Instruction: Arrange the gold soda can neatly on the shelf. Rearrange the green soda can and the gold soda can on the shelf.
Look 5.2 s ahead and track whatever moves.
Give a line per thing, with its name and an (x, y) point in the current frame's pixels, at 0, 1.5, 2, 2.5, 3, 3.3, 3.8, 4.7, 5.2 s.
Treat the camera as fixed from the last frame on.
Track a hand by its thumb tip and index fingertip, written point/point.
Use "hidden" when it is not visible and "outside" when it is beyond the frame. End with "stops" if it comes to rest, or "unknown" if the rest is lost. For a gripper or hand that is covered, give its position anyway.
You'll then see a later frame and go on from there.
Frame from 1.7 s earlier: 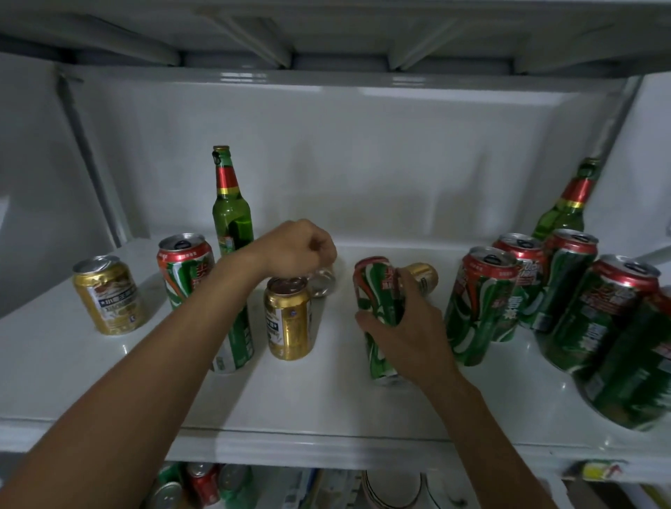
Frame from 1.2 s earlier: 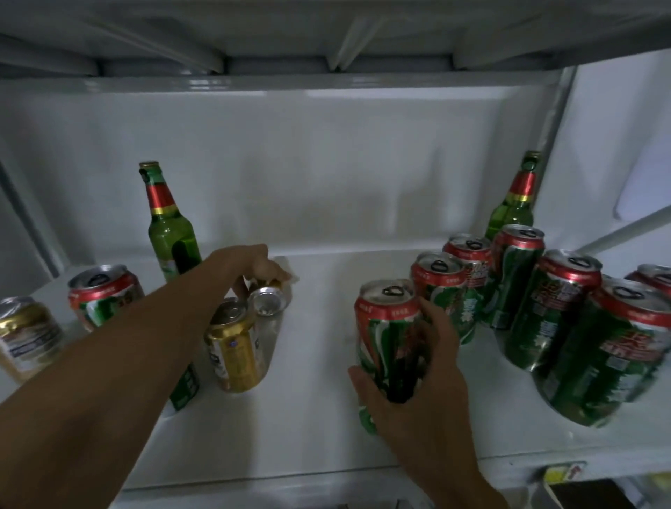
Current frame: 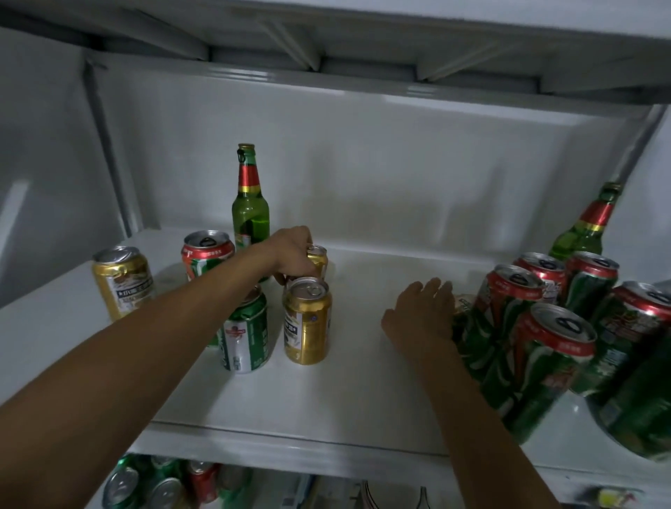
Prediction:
gold can: (461, 306) (379, 297) stops
gold can: (124, 281) (124, 281) (124, 281) (124, 281) (124, 281) (124, 281) (122, 285) outside outside
left hand: (317, 281)/(312, 250) (308, 286)/(310, 262) (312, 281)/(325, 243) (227, 301)/(239, 284) (32, 383)/(24, 356) (56, 324)/(37, 289) (126, 292)/(118, 243) outside (7, 266)/(12, 232)
right hand: (392, 308)/(424, 283) (358, 316)/(387, 267) (353, 317)/(388, 265) (370, 340)/(383, 320) (234, 386)/(247, 358) (122, 366)/(119, 349) (127, 344)/(110, 317) (92, 371)/(67, 346) (255, 410)/(239, 395)

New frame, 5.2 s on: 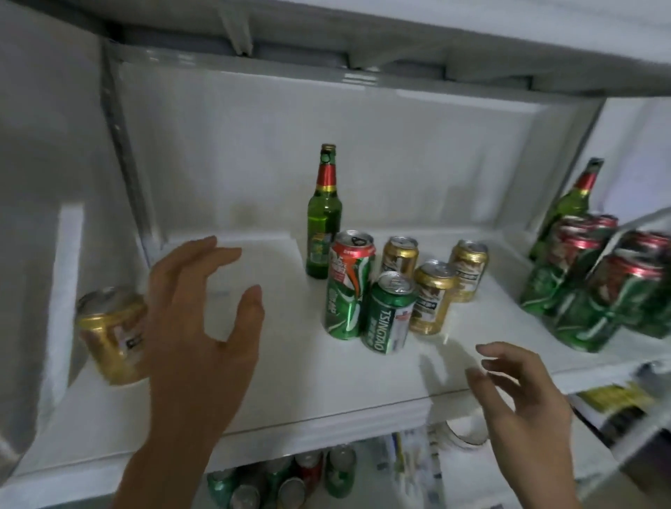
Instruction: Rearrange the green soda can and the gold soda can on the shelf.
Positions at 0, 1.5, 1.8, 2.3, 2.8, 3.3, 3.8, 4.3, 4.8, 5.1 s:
gold can: (467, 270) (476, 270) (486, 266) (514, 262) (533, 270) (512, 363) outside (198, 392) (175, 367) (160, 372)
gold can: (432, 297) (437, 298) (443, 297) (465, 271) (481, 282) (405, 459) hidden outside (76, 394) (84, 369)
left hand: (251, 290)/(235, 256) (446, 304)/(443, 254) (451, 304)/(451, 254) (473, 276)/(463, 224) (496, 275)/(471, 217) (445, 441)/(385, 321) unknown
right hand: (471, 369)/(480, 356) (464, 280)/(468, 244) (470, 276)/(480, 239) (501, 270)/(500, 233) (517, 283)/(507, 238) (496, 404)/(465, 305) outside/(278, 490) (173, 425)/(185, 337) (156, 393)/(185, 307) (149, 394)/(172, 324)

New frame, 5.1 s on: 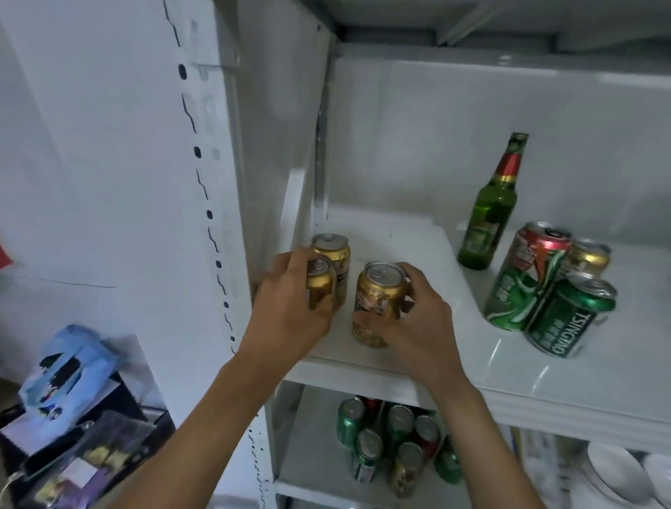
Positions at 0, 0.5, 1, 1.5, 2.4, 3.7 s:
gold can: (379, 303) (375, 294) (376, 277) (375, 266) (389, 272) hidden
short green Tsingtao can: (569, 314) (569, 314) (569, 314) (569, 314) (569, 314) (591, 323)
left hand: (329, 298)/(317, 256) (330, 292)/(320, 252) (328, 287)/(318, 247) (328, 284)/(321, 243) (417, 285)/(414, 247) (600, 336)/(639, 313)
right hand: (357, 320)/(381, 271) (354, 313)/(376, 266) (351, 293)/(377, 250) (356, 281)/(377, 242) (517, 312)/(531, 289) outside

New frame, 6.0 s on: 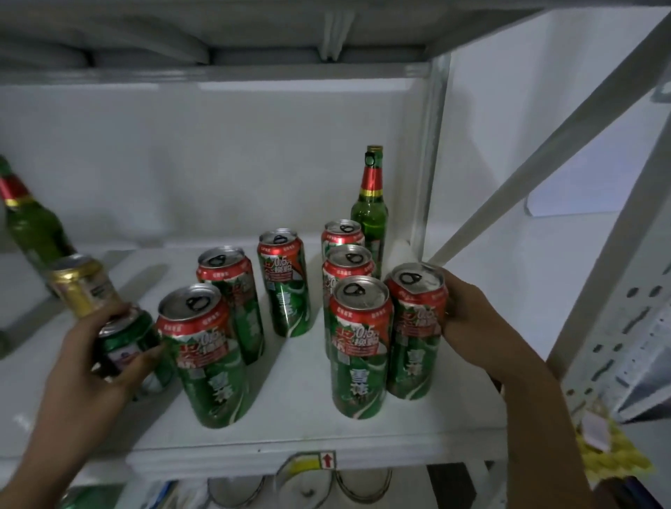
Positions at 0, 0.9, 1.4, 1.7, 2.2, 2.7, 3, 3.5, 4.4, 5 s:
short green Tsingtao can: (136, 352) (125, 351) (125, 353) (119, 356) (81, 386) outside hidden hidden outside outside
short green Tsingtao can: hidden hidden hidden (459, 322) (464, 377) outside hidden hidden outside outside
left hand: (161, 359)/(132, 305) (161, 357)/(129, 313) (162, 358)/(128, 315) (158, 357)/(124, 316) (118, 384)/(92, 332) outside outside unknown
right hand: (423, 313)/(406, 277) (420, 305)/(406, 274) (430, 330)/(425, 275) (445, 340)/(454, 282) (457, 391)/(469, 310) outside/(261, 459) outside unknown

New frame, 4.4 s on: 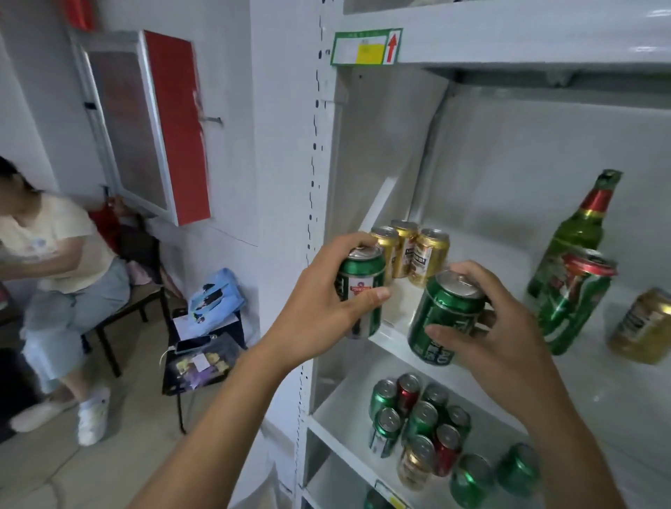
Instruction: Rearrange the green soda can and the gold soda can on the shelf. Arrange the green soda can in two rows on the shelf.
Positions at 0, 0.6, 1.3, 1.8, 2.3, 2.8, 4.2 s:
short green Tsingtao can: (361, 291) (430, 284) (469, 280) (480, 273) (482, 269) (471, 274) (471, 274)
short green Tsingtao can: (446, 317) (490, 304) (496, 291) (505, 283) (504, 282) (509, 289) (509, 289)
left hand: (384, 288)/(375, 243) (447, 284)/(446, 246) (486, 283)/(483, 251) (489, 280)/(490, 246) (486, 274)/(497, 238) (461, 270)/(464, 248) outside
right hand: (427, 333)/(445, 274) (470, 310)/(501, 268) (485, 299)/(506, 262) (494, 295)/(525, 256) (489, 296)/(530, 251) (567, 319)/(571, 304) unknown

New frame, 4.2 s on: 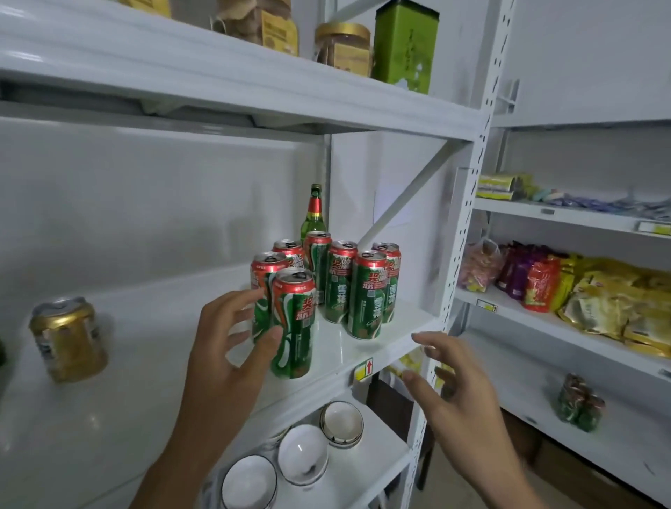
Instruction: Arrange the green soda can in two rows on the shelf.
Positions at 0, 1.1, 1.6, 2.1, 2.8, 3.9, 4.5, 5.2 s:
tall green can with red top: (292, 322) (297, 316) hidden hidden (48, 385) (32, 342) (35, 341) (24, 357)
tall green can with red top: (367, 295) (375, 285) hidden hidden (152, 351) (102, 332) (102, 332) (98, 338)
left hand: (275, 332)/(264, 295) (316, 319)/(279, 269) unknown
right hand: (403, 375)/(408, 343) (351, 303)/(375, 267) unknown

